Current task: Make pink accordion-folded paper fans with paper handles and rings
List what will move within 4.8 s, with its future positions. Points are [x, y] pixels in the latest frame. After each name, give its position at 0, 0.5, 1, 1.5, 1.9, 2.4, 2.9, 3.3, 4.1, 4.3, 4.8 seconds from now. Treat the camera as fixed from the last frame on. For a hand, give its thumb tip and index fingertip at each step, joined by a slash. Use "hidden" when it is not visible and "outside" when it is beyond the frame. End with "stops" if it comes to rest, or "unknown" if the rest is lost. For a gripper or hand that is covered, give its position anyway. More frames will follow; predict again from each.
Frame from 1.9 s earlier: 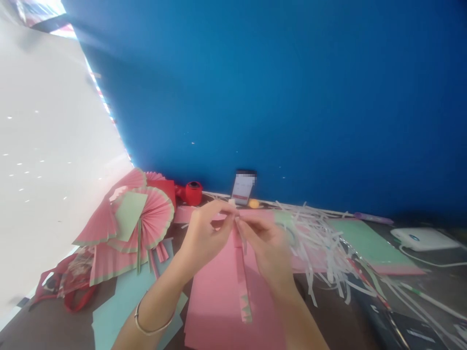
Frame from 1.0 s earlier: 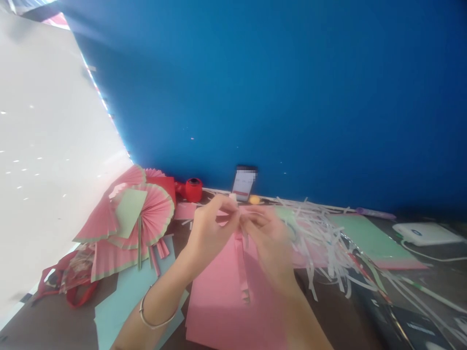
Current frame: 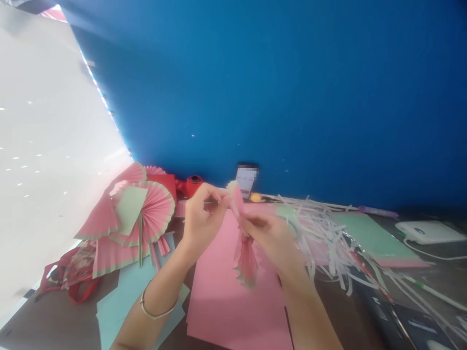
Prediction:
pink pleated paper fan with green edge: [242, 231] [241, 226] [233, 225] [244, 238] stops
white tape backing strip: hidden hidden [272, 203] [234, 205] [236, 206] [236, 207] hidden hidden hidden hidden hidden
left hand: [228, 197]/[218, 203] [224, 194]/[212, 203] [224, 194]/[218, 203] [225, 201]/[225, 205] [226, 202]/[225, 205] [228, 203]/[227, 206] [229, 204]/[229, 209] [229, 204]/[230, 208] [235, 203]/[227, 208] [233, 202]/[225, 207] [232, 200]/[223, 206]
right hand: [239, 212]/[237, 223] [239, 213]/[238, 219] [263, 212]/[261, 219] [238, 214]/[238, 223] [237, 214]/[240, 225] [237, 210]/[241, 225] [237, 209]/[241, 227] [236, 208]/[240, 225] [239, 212]/[240, 227] [239, 217]/[237, 221] [243, 220]/[240, 220]

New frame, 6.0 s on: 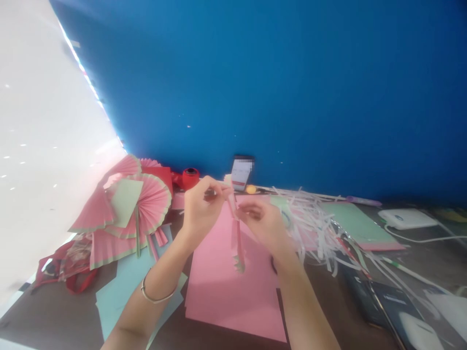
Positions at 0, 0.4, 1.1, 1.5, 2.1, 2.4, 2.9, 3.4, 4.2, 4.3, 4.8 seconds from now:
pink pleated paper fan with green edge: [235, 222] [233, 221] [236, 226] [238, 231] [245, 224] [238, 225] [233, 206] [231, 196] [234, 200] [235, 200] [234, 206]
left hand: [228, 189]/[219, 197] [229, 191]/[223, 199] [229, 191]/[223, 199] [230, 189]/[217, 194] [227, 189]/[221, 188] [234, 194]/[230, 196] [238, 204]/[245, 208] [237, 212]/[250, 213] [238, 206]/[243, 210] [239, 204]/[242, 210] [237, 206]/[239, 209]
right hand: [237, 208]/[237, 206] [236, 207]/[236, 208] [238, 213]/[235, 209] [234, 217]/[238, 221] [243, 211]/[238, 215] [244, 202]/[240, 200] [248, 203]/[241, 203] [248, 207]/[241, 205] stops

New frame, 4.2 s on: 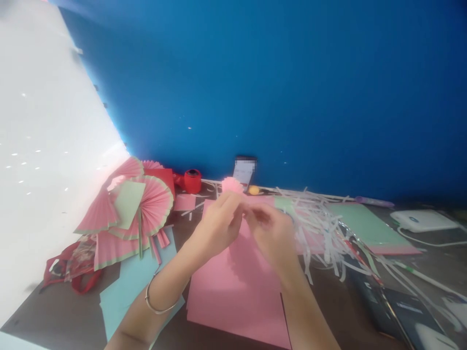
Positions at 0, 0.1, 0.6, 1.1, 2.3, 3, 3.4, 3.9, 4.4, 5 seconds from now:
pink pleated paper fan with green edge: [235, 202] [235, 202] [234, 209] [234, 209] [234, 222] [244, 238] [241, 218] [220, 205] [226, 214] [225, 220]
left hand: [239, 209]/[244, 213] [240, 207]/[243, 213] [238, 209]/[239, 212] [241, 208]/[245, 209] [238, 207]/[238, 210] [241, 206]/[234, 211] [218, 188]/[207, 193] [206, 180]/[193, 188] [217, 191]/[204, 198] [217, 193]/[207, 199]
right hand: [246, 207]/[241, 211] [246, 207]/[241, 211] [247, 209]/[241, 210] [248, 204]/[241, 211] [248, 206]/[241, 208] [249, 206]/[243, 209] [261, 207]/[255, 207] [286, 213]/[280, 213] [243, 220]/[227, 220] [234, 226]/[225, 227]

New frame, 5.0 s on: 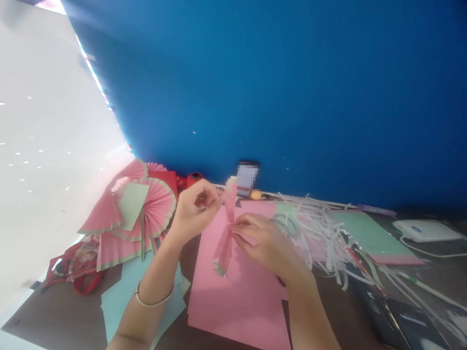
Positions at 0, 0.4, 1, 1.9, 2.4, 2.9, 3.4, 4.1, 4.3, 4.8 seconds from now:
pink pleated paper fan with green edge: [228, 225] [227, 232] [234, 231] [236, 221] [241, 238] [234, 235] [233, 236] [238, 239] [239, 240] [240, 242]
left hand: [222, 198]/[211, 204] [225, 205]/[217, 207] [219, 199]/[210, 201] [223, 214]/[227, 217] [230, 215]/[237, 190] [223, 209]/[227, 196] [222, 212]/[228, 207] [234, 222]/[240, 217] [235, 224]/[242, 220] [241, 226]/[247, 225]
right hand: [237, 231]/[228, 231] [231, 240]/[223, 245] [239, 229]/[233, 231] [243, 220]/[241, 224] [246, 224]/[240, 232] [275, 217]/[257, 205] [256, 225]/[258, 229] [250, 225]/[248, 228] [249, 224]/[246, 230] [252, 226]/[241, 225]

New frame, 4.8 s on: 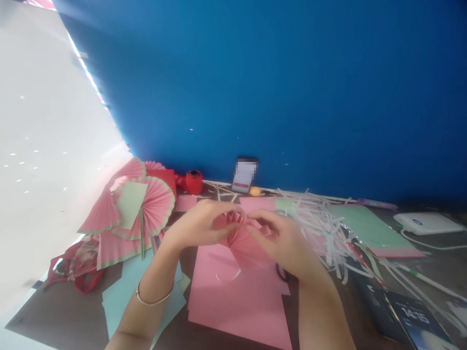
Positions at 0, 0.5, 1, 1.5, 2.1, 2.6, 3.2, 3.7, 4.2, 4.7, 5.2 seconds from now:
pink pleated paper fan with green edge: [238, 238] [236, 238] [237, 239] [235, 235] [242, 204] [243, 224] [238, 221] [240, 224] [239, 225] [245, 235] [243, 238]
left hand: [238, 222]/[245, 221] [233, 221]/[238, 217] [222, 224]/[225, 227] [225, 221]/[227, 227] [214, 204]/[225, 218] [223, 213]/[234, 224] [223, 208]/[236, 220] [218, 208]/[232, 222] [211, 208]/[231, 220] [213, 209]/[221, 219] [210, 212]/[227, 218]
right hand: [249, 222]/[239, 221] [248, 220]/[240, 221] [249, 225]/[241, 228] [242, 229]/[240, 236] [255, 223]/[248, 221] [246, 234]/[239, 235] [240, 231]/[235, 235] [243, 229]/[237, 233] [247, 229]/[239, 228] [255, 230]/[247, 231] [253, 233]/[245, 237]

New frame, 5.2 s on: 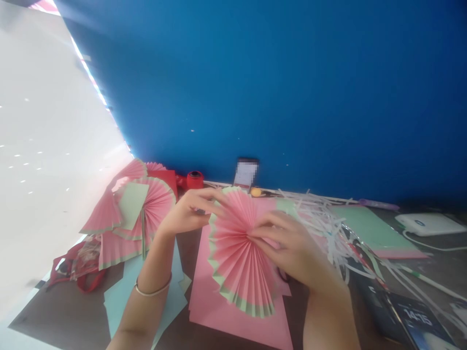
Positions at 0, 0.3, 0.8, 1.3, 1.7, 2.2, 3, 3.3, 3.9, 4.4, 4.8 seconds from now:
pink pleated paper fan with green edge: [244, 239] [244, 243] [242, 243] [241, 238] [241, 234] [240, 227] [238, 227] [238, 229] [238, 232] [227, 239] [228, 241]
left hand: [212, 213]/[228, 220] [210, 216]/[231, 222] [218, 216]/[235, 222] [216, 210]/[238, 202] [225, 221]/[234, 219] [219, 211]/[229, 217] [228, 215]/[232, 218] [232, 217]/[236, 221] [206, 199]/[209, 199] [205, 195]/[209, 190] [225, 198]/[230, 198]
right hand: [254, 234]/[246, 238] [254, 238]/[246, 242] [250, 238]/[242, 244] [248, 233]/[243, 236] [250, 229]/[245, 232] [251, 226]/[244, 228] [246, 224]/[242, 227] [243, 224]/[240, 228] [275, 209]/[269, 194] [265, 235]/[258, 229] [262, 250]/[257, 252]

